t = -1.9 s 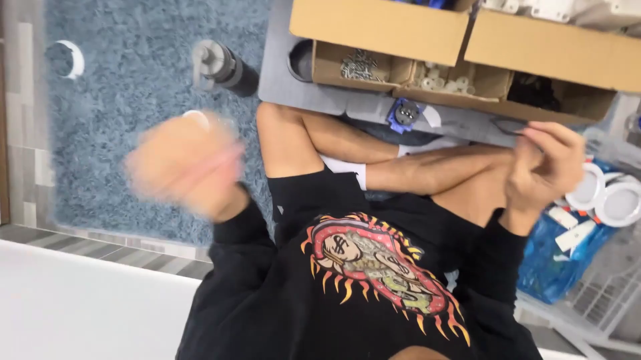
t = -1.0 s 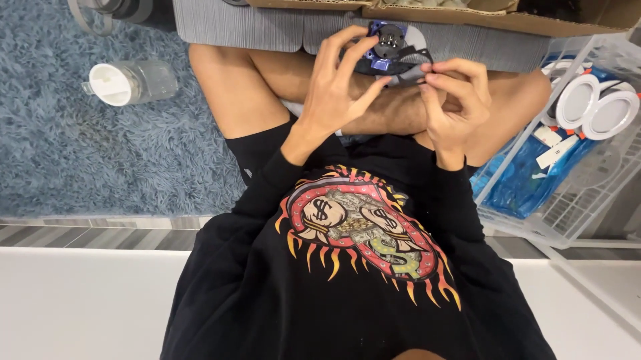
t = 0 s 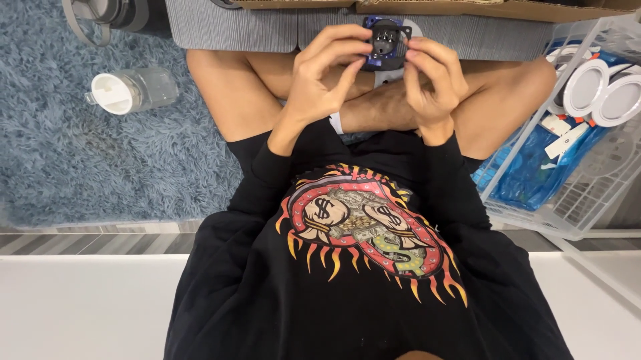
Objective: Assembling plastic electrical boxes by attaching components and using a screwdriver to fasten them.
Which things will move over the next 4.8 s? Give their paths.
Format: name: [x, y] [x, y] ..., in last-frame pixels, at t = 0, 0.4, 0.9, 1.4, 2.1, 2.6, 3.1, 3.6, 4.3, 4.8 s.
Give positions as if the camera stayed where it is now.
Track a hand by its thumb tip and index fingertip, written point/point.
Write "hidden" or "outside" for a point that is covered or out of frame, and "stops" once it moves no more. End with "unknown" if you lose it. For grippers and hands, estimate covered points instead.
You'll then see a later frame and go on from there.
blue socket with flip lid: [383, 42] [383, 42] [383, 41] [387, 39] [388, 38] [387, 36] [362, 61] [344, 65] [372, 119] [371, 128]
black square gasket: [389, 46] [386, 36] [385, 32] [388, 33] [385, 38] [383, 36] [369, 55] hidden hidden hidden
white plastic electrical box: hidden hidden hidden hidden hidden hidden hidden outside [373, 112] [374, 116]
left hand: [363, 56]/[371, 43] [365, 41]/[373, 39] [364, 37]/[372, 38] [368, 43]/[372, 45] [376, 64]/[368, 58] [396, 71]/[370, 27] [375, 77]/[352, 34] [365, 87]/[334, 31] [370, 153]/[375, 84] [369, 156]/[375, 97]
right hand: [412, 54]/[409, 53] [403, 50]/[403, 44] [402, 43]/[401, 40] [400, 48]/[398, 46] [410, 50]/[396, 53] [456, 36]/[448, 31] unknown

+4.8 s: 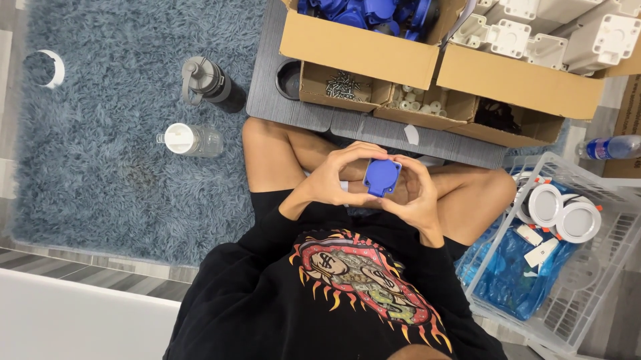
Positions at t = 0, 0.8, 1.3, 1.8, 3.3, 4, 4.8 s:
blue socket with flip lid: [381, 177] [385, 180] [357, 184] [347, 178] [344, 167] [353, 169] [364, 180]
white plastic electrical box: [382, 176] [390, 181] [364, 175] [357, 171] [357, 157] [363, 157] [366, 163]
left hand: [376, 200]/[385, 157] [381, 202]/[393, 163] [367, 192]/[370, 156] [356, 179]/[354, 156] [348, 158]/[355, 139] [359, 163]/[355, 138] [376, 181]/[361, 146]
right hand: [373, 199]/[400, 159] [378, 201]/[403, 162] [365, 204]/[382, 160] [411, 106]/[415, 107] [378, 177]/[384, 165] [377, 182]/[380, 174] [381, 175]/[383, 170]

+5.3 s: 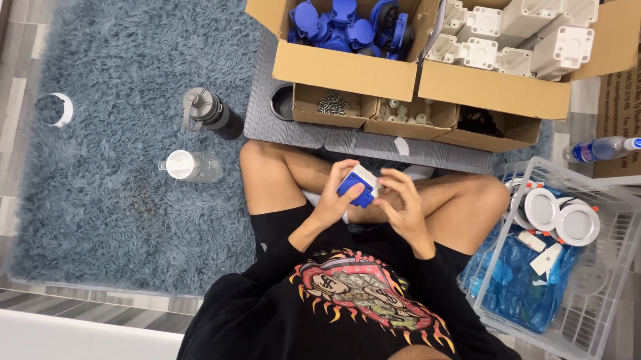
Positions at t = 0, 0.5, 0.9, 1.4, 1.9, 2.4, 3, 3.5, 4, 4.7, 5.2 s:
blue socket with flip lid: [356, 190] [357, 192] [357, 191] [365, 194] [368, 204] [372, 236] [355, 202] [364, 182] [352, 153] [372, 141] [377, 140]
white plastic electrical box: [365, 178] [367, 181] [367, 180] [367, 179] [373, 187] [376, 223] [364, 185] [369, 169] [352, 142] [371, 145] [375, 145]
left hand: [360, 185]/[355, 162] [360, 185]/[359, 166] [356, 179]/[360, 167] [371, 193]/[359, 167] [377, 203]/[367, 171] [382, 239]/[381, 210] [352, 193]/[357, 171] [364, 177]/[363, 159] [353, 154]/[346, 135] [378, 163]/[363, 126] [382, 160]/[365, 122]
right hand: [373, 197]/[379, 180] [380, 207]/[377, 189] [374, 207]/[381, 187] [387, 200]/[382, 200] [419, 189]/[394, 187] [440, 206]/[395, 221] [384, 203]/[386, 194] [402, 195]/[402, 182] [483, 254]/[477, 251] [470, 247]/[473, 242] [495, 233]/[497, 238]

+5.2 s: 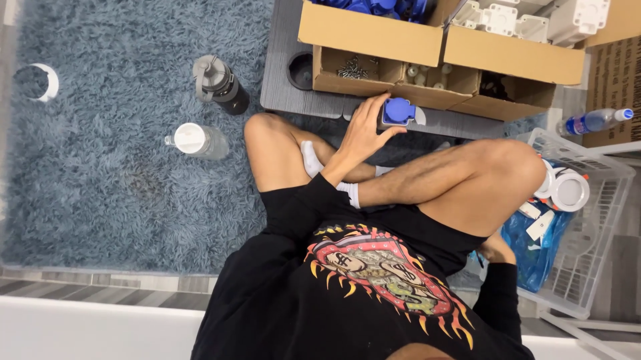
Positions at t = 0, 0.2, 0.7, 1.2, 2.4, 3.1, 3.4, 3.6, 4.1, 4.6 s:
orange-handled screwdriver: hidden hidden [597, 194] [478, 168] [410, 74] [450, 89] [462, 108] [467, 115] [473, 121] [471, 121]
small metal screw: hidden hidden hidden hidden hidden [377, 55] [374, 79] [376, 88] [379, 98] [373, 98]
left hand: [405, 130]/[390, 93] [405, 129]/[389, 93] [425, 157]/[415, 131] [427, 173]/[430, 168] [373, 164]/[369, 160] [370, 113]/[370, 105] [374, 90]/[373, 73] [376, 94]/[379, 83] [373, 98]/[375, 96] [367, 102]/[371, 99]
right hand: [506, 199]/[508, 204] [521, 194]/[520, 203] [570, 187]/[576, 185] [471, 172]/[483, 150] [400, 80]/[416, 80] [468, 105]/[495, 102] [488, 123]/[516, 117] [495, 130]/[522, 122] [510, 129]/[528, 123] [504, 131]/[524, 124]

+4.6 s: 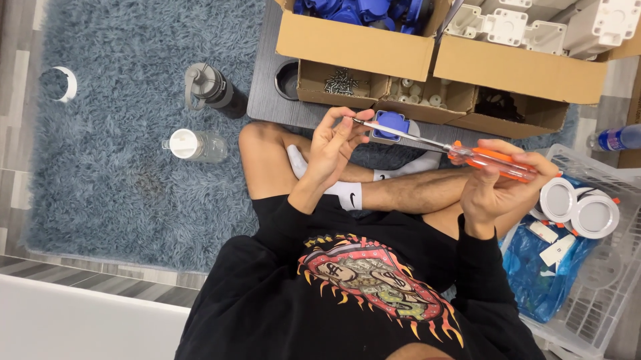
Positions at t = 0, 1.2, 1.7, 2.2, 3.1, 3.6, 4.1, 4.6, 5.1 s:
white plastic electrical box: [385, 131] [395, 136] [394, 139] [396, 139] [391, 136] stops
orange-handled screwdriver: [458, 152] [524, 85] [485, 80] [451, 75] [441, 70] [441, 66] [445, 74] stops
small metal screw: [352, 119] [418, 116] hidden hidden hidden hidden hidden hidden hidden
left hand: [349, 121]/[354, 118] [403, 139]/[400, 120] stops
right hand: [493, 168]/[521, 159] [539, 69]/[555, 54] unknown

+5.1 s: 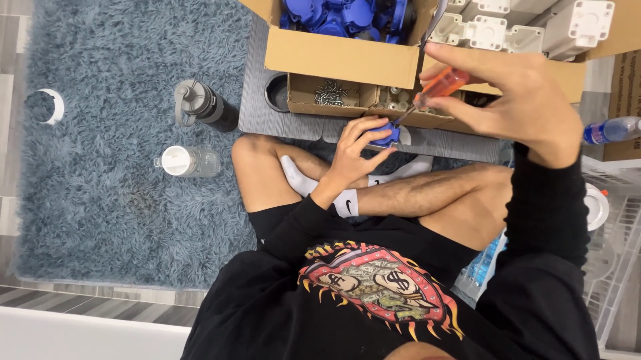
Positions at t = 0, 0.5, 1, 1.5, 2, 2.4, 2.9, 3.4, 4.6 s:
orange-handled screwdriver: [432, 90] [427, 88] [430, 83] [430, 89] [434, 82] [432, 93] [429, 89] [433, 93] [419, 105]
right hand: [430, 99]/[427, 47] [404, 85]/[432, 34] [413, 90]/[430, 43] [436, 96]/[423, 40] [399, 87]/[446, 51] [437, 102]/[429, 36] [397, 93]/[436, 45] [416, 101]/[436, 59] [429, 111]/[467, 95]

